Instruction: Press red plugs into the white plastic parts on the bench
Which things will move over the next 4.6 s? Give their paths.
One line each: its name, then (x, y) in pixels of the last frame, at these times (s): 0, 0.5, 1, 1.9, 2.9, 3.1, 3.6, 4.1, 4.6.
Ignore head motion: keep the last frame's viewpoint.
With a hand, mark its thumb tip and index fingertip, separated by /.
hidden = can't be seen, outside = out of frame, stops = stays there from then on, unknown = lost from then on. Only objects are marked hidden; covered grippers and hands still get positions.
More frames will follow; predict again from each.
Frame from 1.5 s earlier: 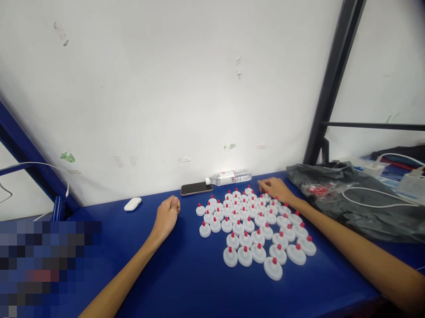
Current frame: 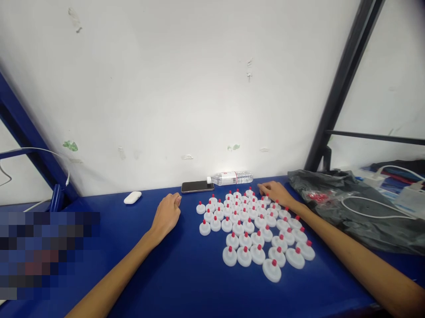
white plastic nozzle cap: hidden hidden hidden hidden (189, 190) (217, 170) (196, 210) (192, 218) (192, 218)
white plastic nozzle cap: (201, 208) (201, 208) (201, 208) (201, 208) (201, 208) (201, 208) (199, 207) (197, 206) (184, 202)
small red plug: (200, 202) (200, 202) (200, 202) (200, 202) (200, 202) (200, 202) (197, 199) (194, 196) (190, 192)
left hand: (186, 202)/(183, 197) (189, 199)/(186, 195) (187, 198)/(185, 196) (186, 194)/(184, 190) (191, 192)/(189, 190) (177, 192)/(175, 189) (187, 209)/(186, 204) (188, 202)/(185, 198) (194, 201)/(193, 194)

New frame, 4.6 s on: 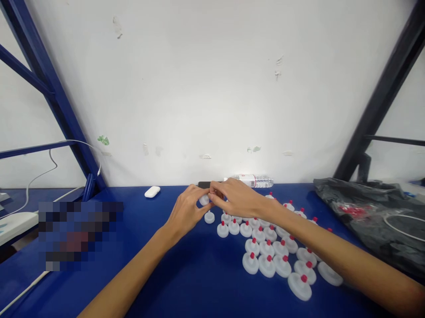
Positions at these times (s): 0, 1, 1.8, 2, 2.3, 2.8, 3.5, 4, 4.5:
white plastic nozzle cap: (205, 200) (199, 203) (196, 214) (200, 218) (197, 225) stops
white plastic nozzle cap: (228, 210) (228, 210) (228, 209) (229, 209) (211, 201) (206, 204) (197, 202) (187, 209) (190, 218)
small red plug: (211, 191) hidden (216, 216) stops
small red plug: hidden hidden hidden hidden (213, 193) hidden hidden (198, 210) (198, 210)
left hand: (214, 200)/(213, 193) (213, 206)/(205, 219) (204, 218)/(200, 215) (208, 222)/(203, 216) (215, 207)/(209, 195) (218, 209)/(215, 182) (208, 205)/(211, 208) (197, 207)/(194, 209) (201, 212)/(196, 214)
right hand: (210, 195)/(216, 203) (214, 183)/(221, 194) (227, 206)/(230, 205) (228, 204)/(230, 205) (216, 195)/(216, 196) (210, 201)/(220, 211) (212, 177)/(222, 194) (216, 208)/(220, 211) (220, 215)/(239, 214)

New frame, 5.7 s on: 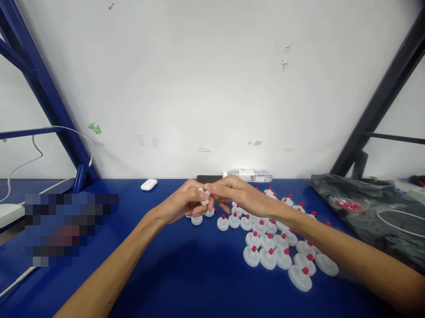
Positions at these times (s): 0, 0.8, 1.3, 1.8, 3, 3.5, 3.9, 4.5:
white plastic nozzle cap: (203, 197) (183, 223) (188, 232) stops
white plastic nozzle cap: (223, 224) (223, 224) (223, 224) (211, 219) (207, 242) (201, 237) (201, 260) (210, 248)
small red plug: hidden (221, 194) (219, 210) (219, 210) (219, 210) (219, 210) (219, 210) hidden
left hand: (209, 196)/(209, 210) (195, 223)/(191, 221) (190, 236)/(193, 234) (211, 225)/(208, 220) (207, 239)/(217, 241) (211, 248)/(216, 251) (198, 262)/(196, 239) (209, 253)/(220, 243)
right hand: (206, 186)/(211, 212) (219, 199)/(226, 205) (214, 207)/(228, 209) (210, 202)/(230, 210) (200, 220)/(230, 248) (197, 215)/(223, 245) (232, 160)/(253, 194) (213, 212)/(217, 210)

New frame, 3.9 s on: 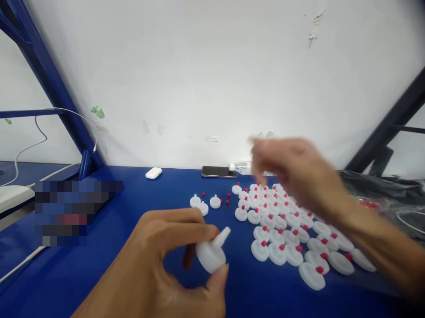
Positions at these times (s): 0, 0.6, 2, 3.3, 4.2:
white plastic nozzle cap: (211, 254) (216, 240) hidden (211, 232) (211, 232)
white plastic nozzle cap: (241, 214) (241, 214) (219, 222) (172, 216) (182, 226)
left hand: (209, 257)/(207, 233) (216, 245)/(227, 236) (227, 208)/(228, 241) (182, 219)/(181, 218) (185, 230)/(190, 217)
right hand: (253, 146)/(276, 187) (221, 204)/(224, 203) (216, 203)/(249, 228) (225, 228)/(232, 223) (246, 196)/(250, 196)

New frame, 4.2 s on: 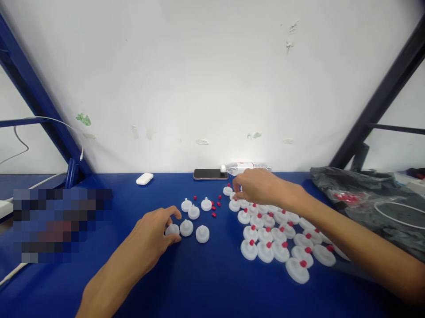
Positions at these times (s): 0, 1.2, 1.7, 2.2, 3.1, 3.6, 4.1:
white plastic nozzle cap: (234, 205) (202, 215) (188, 227) (143, 210) (161, 241) stops
left hand: (175, 235)/(181, 222) (215, 219)/(208, 224) (204, 234)/(198, 244) (155, 210)/(152, 210) (170, 238)/(172, 227) stops
right hand: (235, 197)/(240, 196) (201, 202)/(219, 229) (190, 215)/(210, 238) (217, 182)/(233, 198) (228, 224)/(227, 220) (210, 214)/(209, 218) (203, 220)/(201, 223)

